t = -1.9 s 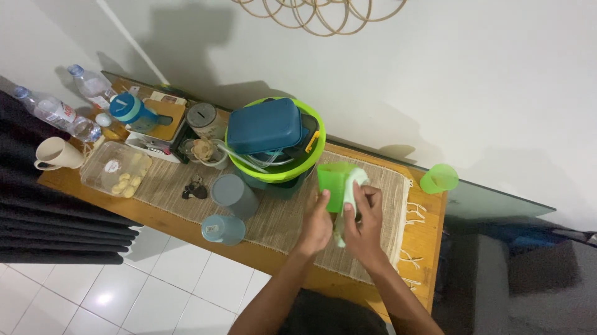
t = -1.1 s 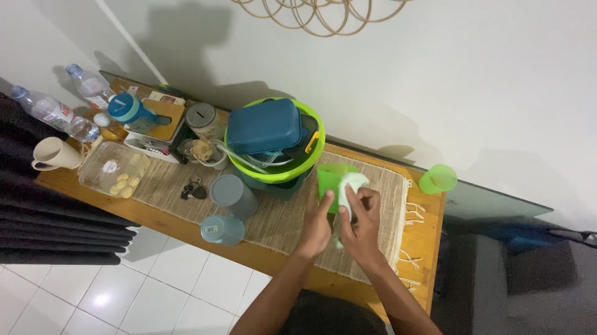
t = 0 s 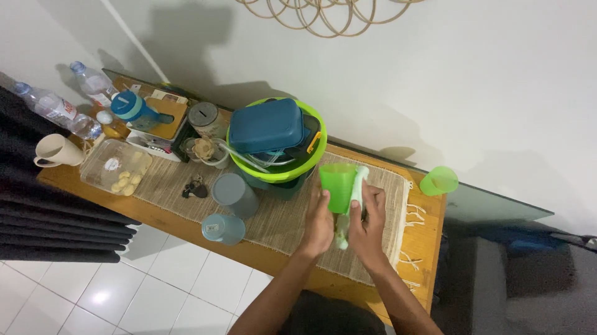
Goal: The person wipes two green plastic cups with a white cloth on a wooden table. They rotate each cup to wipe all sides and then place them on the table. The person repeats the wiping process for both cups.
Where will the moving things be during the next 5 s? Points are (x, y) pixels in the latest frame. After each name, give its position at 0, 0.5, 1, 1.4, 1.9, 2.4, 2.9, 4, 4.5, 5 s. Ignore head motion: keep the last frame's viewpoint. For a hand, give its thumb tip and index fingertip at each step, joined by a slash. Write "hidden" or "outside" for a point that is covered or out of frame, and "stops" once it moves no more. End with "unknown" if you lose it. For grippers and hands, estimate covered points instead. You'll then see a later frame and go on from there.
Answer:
left hand: (326, 186)/(326, 172) (326, 185)/(321, 171) (320, 190)/(314, 174) (323, 185)/(321, 173) (330, 189)/(338, 180) (346, 189)/(329, 170) (340, 189)/(334, 173) (324, 190)/(319, 175) (321, 184)/(318, 178) (322, 190)/(326, 179)
right hand: (359, 202)/(363, 177) (357, 200)/(361, 175) (351, 202)/(351, 179) (360, 200)/(356, 175) (335, 209)/(349, 184) (350, 207)/(361, 182) (360, 205)/(360, 184) (367, 204)/(366, 180) (363, 205)/(359, 183) (364, 209)/(355, 189)

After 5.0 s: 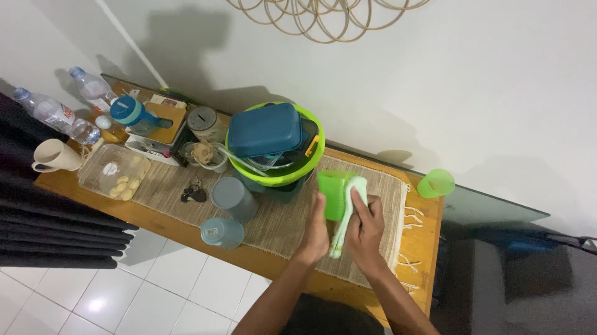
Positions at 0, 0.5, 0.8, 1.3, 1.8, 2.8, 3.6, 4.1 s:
left hand: (322, 190)/(326, 180) (338, 189)/(334, 178) (325, 186)/(323, 176) (338, 188)/(337, 171) (339, 186)/(327, 173) (331, 190)/(328, 175) (331, 190)/(331, 180) (322, 189)/(323, 178)
right hand: (363, 210)/(355, 189) (362, 207)/(352, 187) (363, 206)/(356, 185) (362, 207)/(354, 188) (363, 207)/(356, 186) (368, 208)/(364, 184) (365, 209)/(359, 187) (367, 206)/(364, 182)

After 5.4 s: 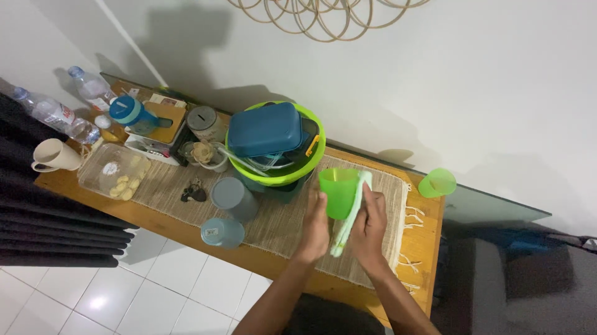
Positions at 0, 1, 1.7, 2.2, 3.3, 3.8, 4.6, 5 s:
green plastic cup: (339, 193) (329, 191) (335, 200) (339, 206) (342, 210) (347, 204) (345, 199) (345, 196)
white cloth with green stripe: (354, 210) (379, 214) (366, 220) (370, 238) (371, 243) (368, 246) (350, 225) (348, 224)
left hand: (327, 184)/(325, 171) (328, 200)/(313, 172) (341, 212)/(331, 176) (345, 220)/(339, 184) (347, 229)/(334, 180) (338, 205)/(323, 170) (336, 194)/(321, 176) (337, 191)/(322, 177)
right hand: (368, 206)/(366, 183) (368, 204)/(366, 188) (368, 215)/(351, 195) (362, 211)/(350, 199) (367, 236)/(348, 227) (354, 225)/(345, 212) (342, 223)/(335, 210) (340, 218)/(334, 204)

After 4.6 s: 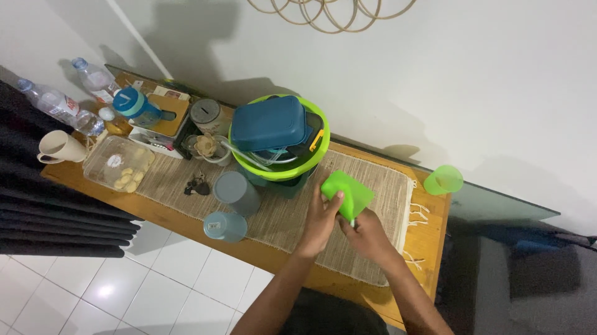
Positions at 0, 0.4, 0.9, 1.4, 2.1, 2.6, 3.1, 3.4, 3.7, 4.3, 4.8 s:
green plastic cup: (348, 195) (348, 192) (346, 192) (338, 197) (338, 190) (347, 179) (362, 172) (365, 173) (371, 173) (364, 170) (357, 172)
white cloth with green stripe: (354, 221) (351, 220) (366, 212) (338, 224) (330, 239) (339, 229) (352, 221) (357, 220) (364, 214) (354, 217) (351, 219)
left hand: (340, 189)/(324, 172) (341, 187)/(325, 172) (342, 192)/(333, 176) (330, 197)/(322, 177) (327, 195)/(321, 173) (338, 180)/(333, 163) (353, 169)/(347, 153) (361, 175)/(351, 157) (368, 175)/(351, 159) (364, 173)/(336, 157) (352, 175)/(328, 151)
right hand: (345, 219)/(338, 206) (343, 214)/(337, 199) (339, 214)/(334, 204) (331, 219)/(328, 205) (331, 213)/(327, 201) (340, 205)/(337, 188) (354, 198)/(348, 187) (357, 202)/(351, 189) (362, 194)/(354, 179) (350, 196)/(343, 187) (351, 189)/(343, 175)

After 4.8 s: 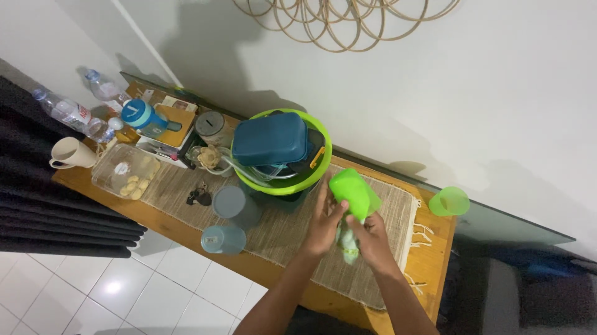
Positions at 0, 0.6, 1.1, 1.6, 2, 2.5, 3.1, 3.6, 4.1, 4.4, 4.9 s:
white cloth with green stripe: (348, 241) (349, 240) (349, 245) (352, 245) (353, 243) (359, 241) (355, 246) (355, 247) (357, 248) (364, 227) (359, 228)
left hand: (349, 199)/(327, 170) (347, 196)/(330, 172) (354, 199)/(334, 177) (358, 199)/(341, 175) (361, 195)/(336, 174) (363, 201)/(336, 179) (363, 201)/(339, 173) (359, 203)/(338, 174) (363, 206)/(338, 176) (359, 198)/(341, 178) (360, 203)/(354, 189)
right hand: (349, 211)/(342, 195) (354, 213)/(346, 201) (349, 218)/(343, 214) (351, 214)/(343, 212) (352, 212)/(347, 207) (355, 218)/(348, 206) (353, 218)/(345, 208) (351, 218)/(349, 209) (356, 214)/(351, 214) (357, 217)/(352, 210) (351, 224)/(348, 212)

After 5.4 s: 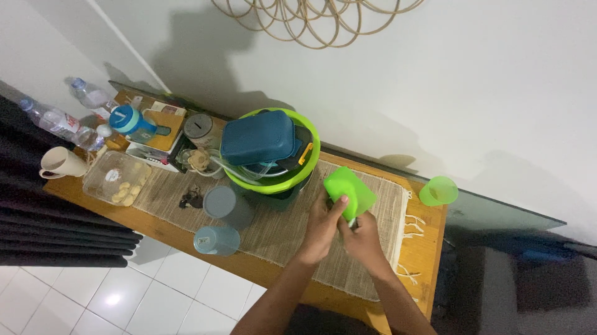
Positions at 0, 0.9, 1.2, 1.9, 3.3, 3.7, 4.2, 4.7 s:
green plastic cup: (350, 193) (348, 193) (346, 195) (340, 208) (342, 201) stops
white cloth with green stripe: (352, 223) (347, 238) (351, 240) (344, 200) (352, 198) (360, 199) (357, 199) (356, 207)
left hand: (346, 195)/(340, 180) (347, 196)/(336, 179) (344, 200)/(324, 179) (353, 216)/(345, 192) (351, 213)/(335, 179) (354, 214)/(337, 182) (354, 213)/(336, 182) (348, 214)/(334, 181)
right hand: (344, 216)/(340, 204) (337, 226)/(337, 209) (348, 209)/(346, 200) (342, 213)/(337, 194) (351, 216)/(349, 193) (363, 207)/(358, 184) (364, 210)/(357, 185) (357, 209)/(353, 193)

